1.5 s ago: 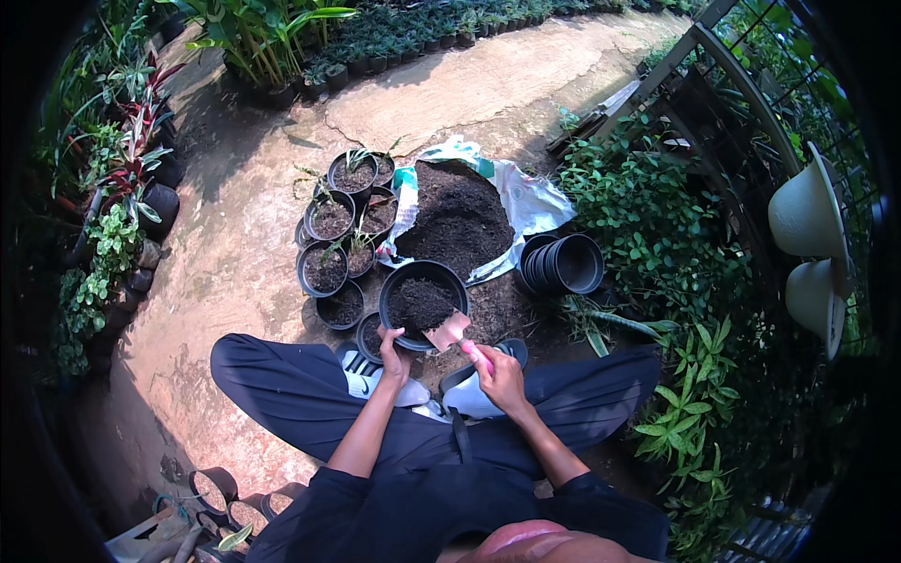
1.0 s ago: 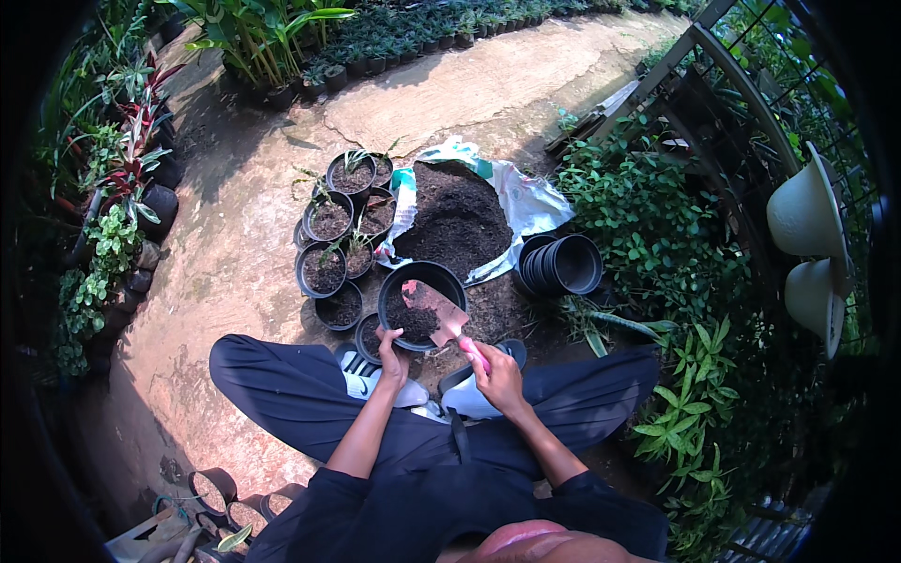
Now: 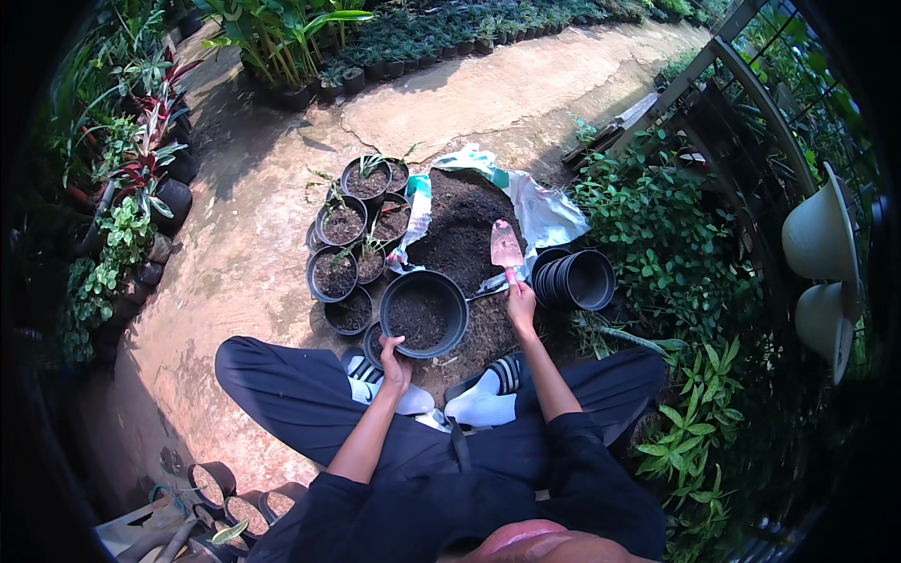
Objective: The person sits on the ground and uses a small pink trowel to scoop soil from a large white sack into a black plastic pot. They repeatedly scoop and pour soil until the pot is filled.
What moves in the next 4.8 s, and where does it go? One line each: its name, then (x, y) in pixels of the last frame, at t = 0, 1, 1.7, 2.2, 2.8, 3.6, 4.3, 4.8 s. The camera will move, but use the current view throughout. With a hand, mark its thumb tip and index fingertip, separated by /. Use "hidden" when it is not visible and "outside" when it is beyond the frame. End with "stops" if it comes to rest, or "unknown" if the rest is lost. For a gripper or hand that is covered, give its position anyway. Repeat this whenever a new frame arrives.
black plastic pot: (424, 314) (411, 315) (414, 307) (428, 298) (440, 306) (434, 311) (413, 316) (416, 316)
small pink trowel: (508, 262) (474, 276) (483, 249) (487, 256) (468, 337) (455, 346) (433, 347) (440, 344)
left hand: (399, 339)/(398, 330) (391, 339)/(391, 330) (392, 335)/(394, 319) (407, 329)/(406, 318) (416, 332)/(409, 319) (410, 337)/(407, 324) (391, 345)/(393, 330) (394, 344)/(395, 328)
right hand: (511, 279)/(507, 285) (476, 293)/(477, 285) (487, 271)/(482, 265) (499, 288)/(494, 276) (478, 361)/(480, 353) (467, 370)/(469, 360) (450, 370)/(452, 358) (458, 368)/(462, 357)

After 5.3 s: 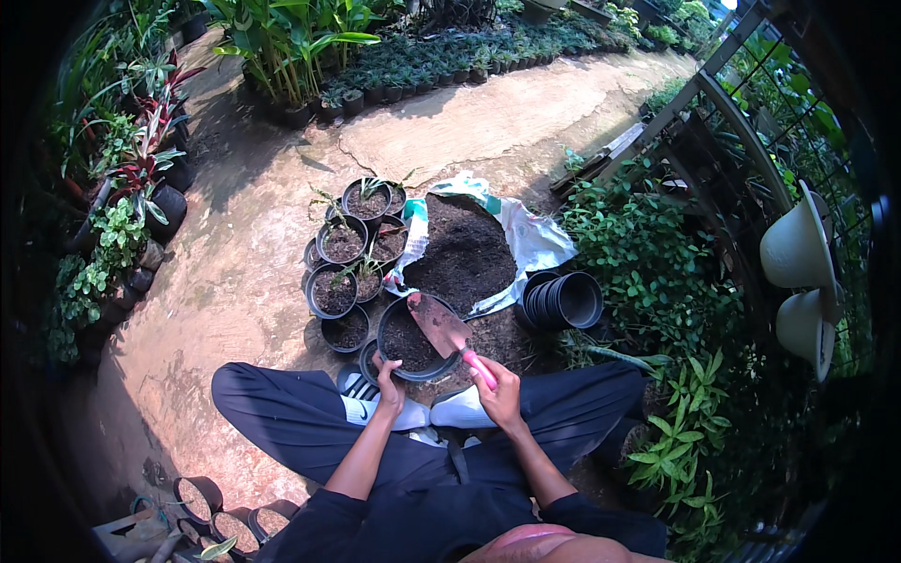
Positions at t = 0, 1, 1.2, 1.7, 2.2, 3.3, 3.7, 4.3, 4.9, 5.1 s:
small pink trowel: (459, 345) (498, 296) (478, 291) (462, 292) (461, 293) (442, 355) (435, 353) (493, 300) (478, 294) (460, 296)
right hand: (474, 369)/(478, 358) (489, 314)/(497, 313) (466, 309)/(478, 307) (458, 310)/(465, 308) (462, 325)/(467, 318) (454, 388)/(459, 376) (451, 381)/(457, 370) (490, 315)/(493, 318) (473, 308)/(477, 312) (455, 310)/(459, 313)

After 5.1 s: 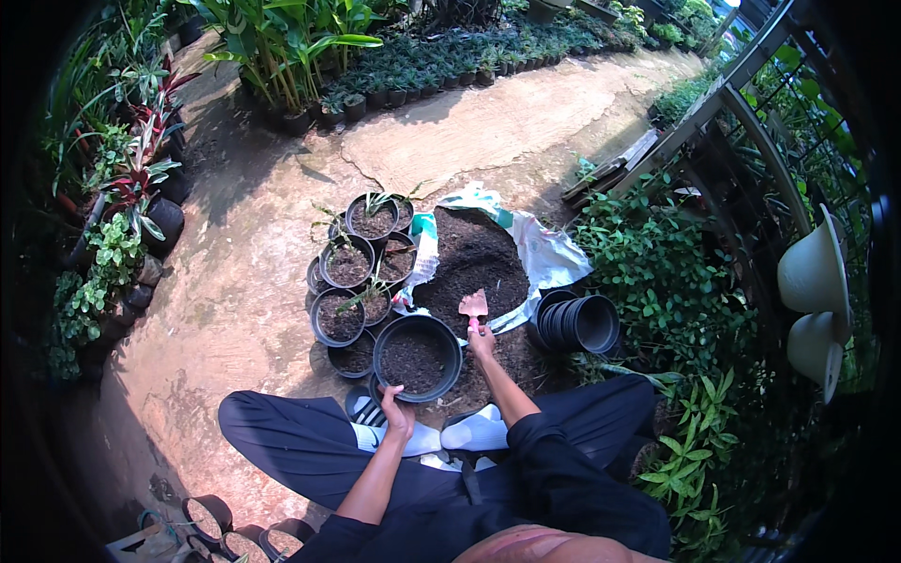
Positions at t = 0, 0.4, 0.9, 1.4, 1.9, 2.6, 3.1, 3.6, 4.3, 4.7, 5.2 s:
black plastic pot: (418, 359) (421, 356) (428, 358) (434, 364) (436, 363) (440, 373) (419, 357) (406, 357) (410, 372) (425, 374) (430, 375)
small pink trowel: (473, 311) (455, 315) (487, 314) (472, 384) (469, 390) (498, 368) (498, 317) (513, 310) (471, 318) (489, 313) (487, 373)
left hand: (398, 389)/(394, 372) (397, 382)/(395, 370) (398, 380)/(398, 366) (404, 381)/(402, 372) (404, 379)/(402, 371) (408, 381)/(398, 366) (392, 380)/(409, 365) (388, 384)/(399, 369) (389, 406)/(401, 385) (402, 405)/(406, 385) (411, 406)/(414, 386)
right hand: (467, 325)/(471, 328) (459, 329)/(459, 331) (493, 342)/(490, 338) (484, 411)/(482, 403) (479, 416)/(482, 407) (508, 397)/(512, 387) (506, 340)/(508, 337) (510, 328)/(513, 328) (475, 333)/(473, 331) (495, 334)/(489, 330) (499, 400)/(499, 390)

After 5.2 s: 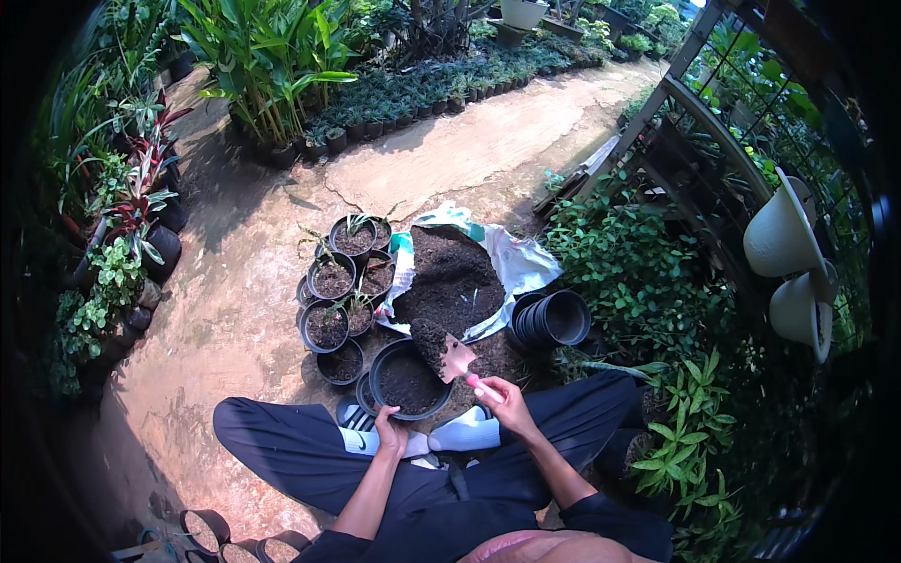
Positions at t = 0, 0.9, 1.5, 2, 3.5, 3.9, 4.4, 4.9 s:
small pink trowel: (462, 370) (450, 400) (443, 399) (446, 395) (469, 313) (452, 322) (459, 313) (463, 323)
right hand: (476, 395)/(475, 387) (464, 422)/(469, 413) (460, 419)/(465, 408) (464, 414)/(468, 404) (470, 331)/(474, 324) (458, 336)/(459, 331) (468, 330)/(466, 326) (479, 348)/(472, 339)

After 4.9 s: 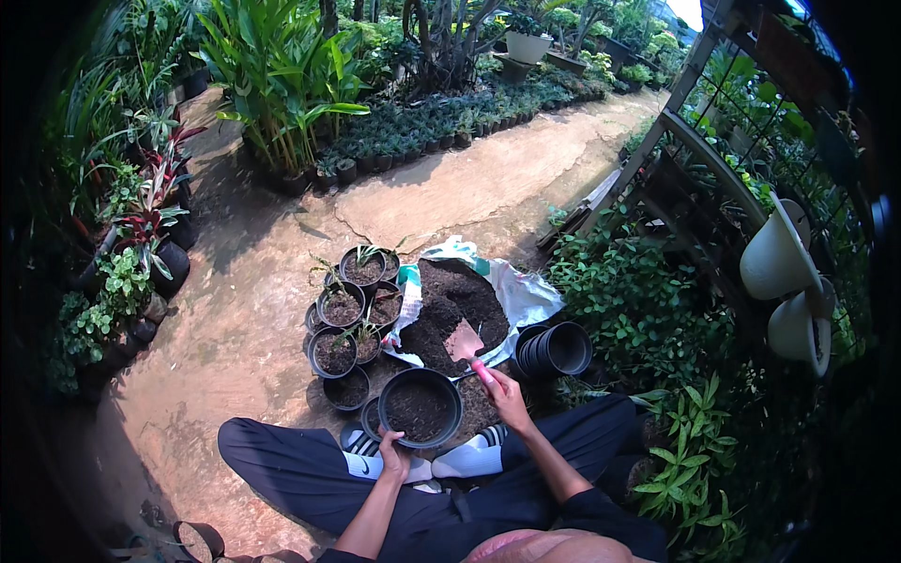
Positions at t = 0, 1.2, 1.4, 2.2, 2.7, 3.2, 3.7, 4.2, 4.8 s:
black plastic pot: (421, 408) (419, 408) (420, 409) (427, 417) (438, 424) (423, 423) (406, 412) (413, 411) (420, 410)
small pink trowel: (469, 353) (446, 432) (447, 430) (458, 406) (478, 348) (494, 341) (461, 359) (457, 362) (475, 354)
right hand: (485, 377)/(478, 368) (468, 448)/(467, 437) (470, 445)/(468, 433) (476, 427)/(478, 413) (490, 367)/(492, 364) (495, 355)/(497, 353) (467, 373)/(468, 365) (464, 376)/(456, 373) (488, 373)/(479, 366)

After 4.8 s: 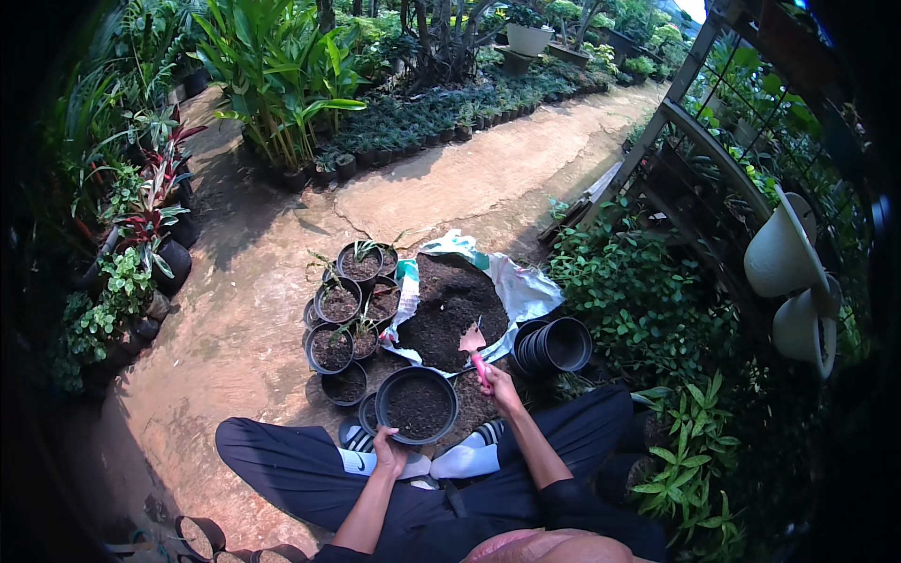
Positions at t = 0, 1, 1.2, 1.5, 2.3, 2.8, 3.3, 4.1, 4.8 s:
black plastic pot: (417, 405) (412, 405) (412, 405) (411, 404) (421, 405) (375, 384) (366, 391) (354, 394) (409, 396)
small pink trowel: (473, 349) (446, 436) (450, 432) (442, 437) (452, 411) (499, 352) (483, 369) (454, 349) (476, 375)
left hand: (393, 430)/(403, 414) (389, 429)/(400, 416) (390, 430)/(398, 415) (391, 432)/(393, 416) (397, 432)/(389, 411) (347, 412)/(365, 392) (344, 418)/(361, 396) (336, 429)/(347, 410) (390, 428)/(402, 409)
right hand: (485, 369)/(477, 362) (467, 460)/(459, 446) (468, 456)/(460, 443) (465, 458)/(457, 444) (475, 437)/(473, 419) (504, 374)/(492, 375) (481, 382)/(485, 386) (454, 360)/(458, 365) (488, 397)/(487, 395)

